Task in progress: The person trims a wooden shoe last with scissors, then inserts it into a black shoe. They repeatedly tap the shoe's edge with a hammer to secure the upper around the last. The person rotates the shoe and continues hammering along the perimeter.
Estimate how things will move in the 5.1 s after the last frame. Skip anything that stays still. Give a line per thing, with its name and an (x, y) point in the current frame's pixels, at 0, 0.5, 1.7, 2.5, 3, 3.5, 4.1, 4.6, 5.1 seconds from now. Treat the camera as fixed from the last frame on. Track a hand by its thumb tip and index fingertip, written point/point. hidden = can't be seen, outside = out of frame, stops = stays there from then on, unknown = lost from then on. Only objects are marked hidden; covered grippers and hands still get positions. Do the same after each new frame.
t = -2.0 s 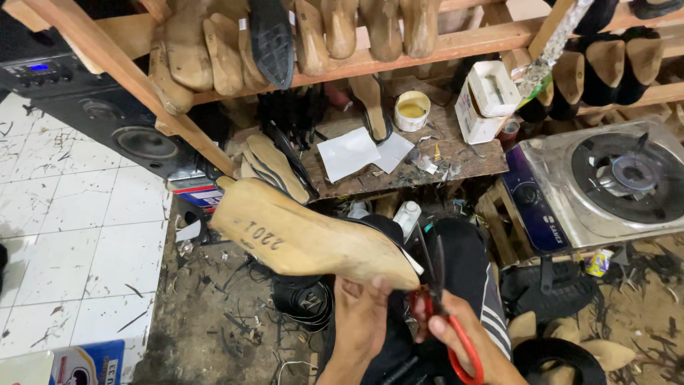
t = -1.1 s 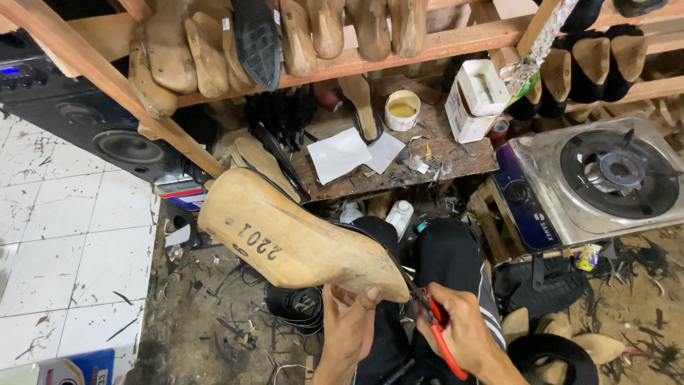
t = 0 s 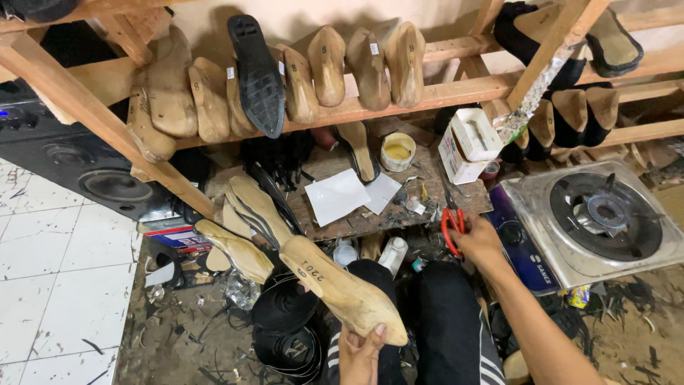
wooden shoe last marked 2201: (342, 291) (330, 294) (395, 300) (379, 312) (404, 312) (428, 302) (426, 288) (423, 289) (427, 302)
red-handled scissors: (453, 219) (426, 190) stops
left hand: (381, 326)/(359, 302) (377, 325)/(356, 302) (368, 303)/(337, 264) (459, 328)/(479, 284) (454, 331)/(458, 301) (371, 305)/(353, 286) (500, 299)/(498, 280) (501, 295)/(499, 278) (363, 327)/(330, 289)
right hand: (444, 226)/(448, 214) (424, 228)/(421, 217) (455, 301)/(460, 314) (452, 315)/(456, 317) (468, 314)/(472, 312) (488, 300)/(494, 307) (508, 286)/(502, 277) (499, 294)/(498, 284) (493, 299)/(501, 304)

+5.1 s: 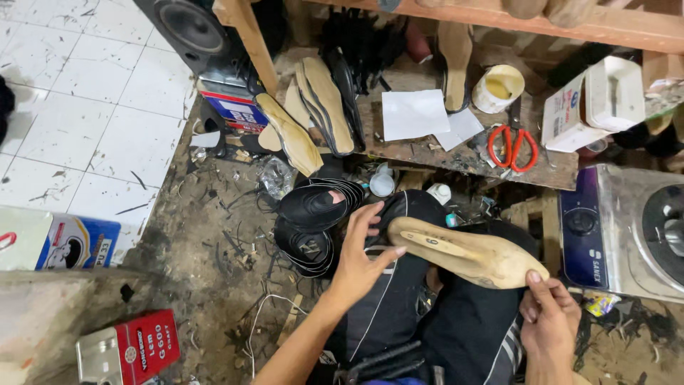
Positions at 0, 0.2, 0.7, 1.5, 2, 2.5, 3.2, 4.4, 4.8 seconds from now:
wooden shoe last marked 2201: (468, 253) (467, 254) (485, 257) (490, 268) (460, 249) stops
stack of black shoe uppers: hidden hidden hidden outside (667, 312) (581, 244) (575, 255) (511, 272) (495, 266)
left hand: (402, 251)/(382, 204) (398, 256)/(395, 220) (392, 264)/(387, 220) (372, 266)/(353, 227) (531, 336)/(528, 270) (485, 284)/(478, 224) (431, 272)/(442, 249) (416, 289)/(421, 268) (422, 284)/(419, 259)
right hand: (534, 276)/(541, 284) (530, 275)/(536, 281) (567, 298)/(566, 291) outside outside/(654, 353) (584, 312)/(580, 285) (467, 300)/(491, 265) (494, 290)/(490, 274) (463, 288)/(454, 282)

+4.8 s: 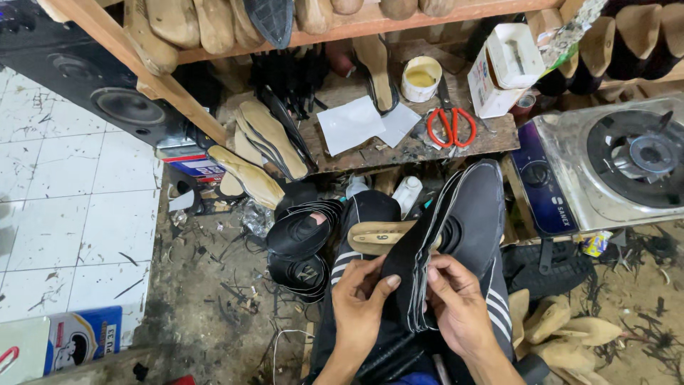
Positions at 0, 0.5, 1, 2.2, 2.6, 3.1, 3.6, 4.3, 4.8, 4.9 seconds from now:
stack of black shoe uppers: (447, 244) (440, 252) (440, 253) (611, 308) (585, 320) (559, 332) (571, 337) (589, 344) stops
single black shoe upper: hidden hidden hidden hidden hidden hidden (548, 279) (585, 191) (641, 165) (657, 170)
left hand: (396, 279)/(388, 257) (378, 273)/(377, 276) (376, 272)/(378, 274) (521, 360)/(529, 319) (496, 326)/(511, 307) (474, 314)/(491, 299) (468, 306)/(468, 304) (469, 231)/(472, 219) (590, 174)/(588, 165) (601, 178)/(599, 167)
right hand: (433, 271)/(425, 269) (437, 278)/(433, 274) (431, 292)/(442, 277) (548, 364)/(550, 339) (560, 332)/(563, 307) (585, 304)/(588, 279) (596, 282)/(596, 260) (521, 283)/(515, 269) (437, 291)/(435, 284) (437, 293)/(435, 285)

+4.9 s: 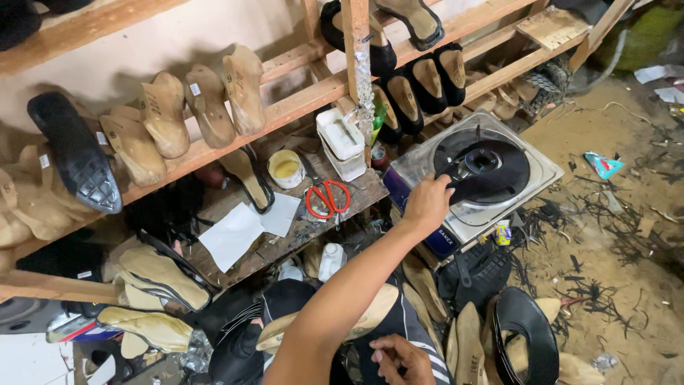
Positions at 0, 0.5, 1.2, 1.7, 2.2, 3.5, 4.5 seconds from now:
wooden shoe last marked 2201: (361, 313) (361, 313) (361, 313) (361, 313) (329, 322) (338, 323) (370, 321)
single black shoe upper: (483, 171) (432, 237) (382, 307) (382, 303) (349, 308) (357, 309) (367, 310)
left hand: (452, 190)/(447, 183) (369, 247)/(367, 242) (331, 364)/(317, 328) (327, 366)/(311, 338) (270, 372)/(261, 342) (282, 369)/(275, 343) (303, 374)/(299, 344)
right hand: (378, 352)/(373, 344) (523, 280)/(487, 265) (450, 269)/(440, 267) (451, 258)/(440, 258) (408, 279)/(412, 281) (417, 281)/(417, 283) (442, 284)/(442, 284)

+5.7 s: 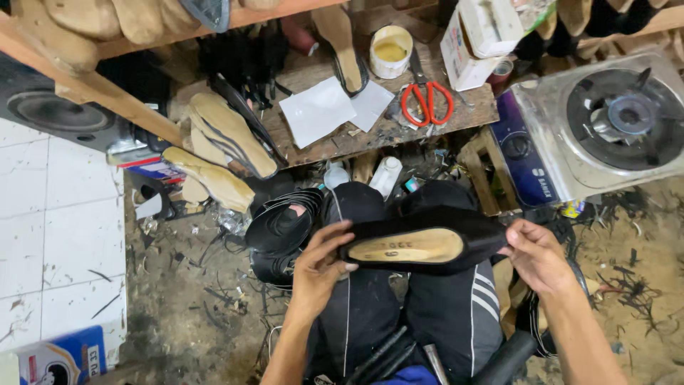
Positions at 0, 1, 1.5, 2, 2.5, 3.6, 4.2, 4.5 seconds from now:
wooden shoe last marked 2201: (417, 245) (363, 204) (394, 202) (462, 246) (492, 288) (416, 234) (417, 286) (409, 282)
single black shoe upper: (433, 240) (370, 194) (402, 192) (448, 220) (467, 249) (413, 216) (414, 276) (409, 278)
black-handled hammer pliers: (383, 356) (381, 339) (380, 331) (509, 275) (528, 270) (430, 223) (460, 250) (488, 267)
left hand: (354, 267)/(355, 234) (358, 163)/(345, 120) (391, 171)/(380, 124) (452, 221)/(458, 182) (466, 256)/(492, 219) (412, 187)/(438, 167) (419, 221)/(415, 174) (416, 247)/(416, 212)
right hand: (512, 231)/(509, 234) (363, 336)/(366, 332) (387, 331)/(389, 323) (510, 311)/(493, 285) (548, 320)/(542, 277) (427, 251)/(440, 239) (458, 275)/(453, 265) (491, 283)/(477, 273)

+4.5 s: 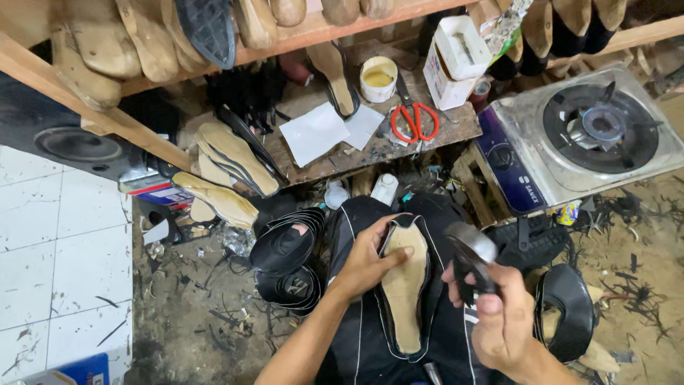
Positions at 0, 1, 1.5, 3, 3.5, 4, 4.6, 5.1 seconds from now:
wooden shoe last marked 2201: (404, 287) (402, 254) (411, 238) (376, 235) (380, 236) (452, 317) (437, 377) (430, 384)
single black shoe upper: (406, 287) (409, 247) (392, 224) (362, 225) (369, 225) (437, 286) (431, 332) (425, 337)
left hand: (411, 256)/(409, 223) (373, 231)/(361, 200) (390, 240)/(371, 207) (358, 234)/(348, 217) (365, 234)/(353, 213) (429, 359)/(409, 279) (394, 330)/(388, 334) (385, 321)/(376, 327)
right hand: (477, 280)/(465, 273) (467, 265)/(458, 250) (453, 281)/(448, 243) (408, 297)/(420, 256) (413, 297)/(427, 256) (491, 276)/(469, 266) (476, 330)/(487, 335) (469, 327)/(474, 324)

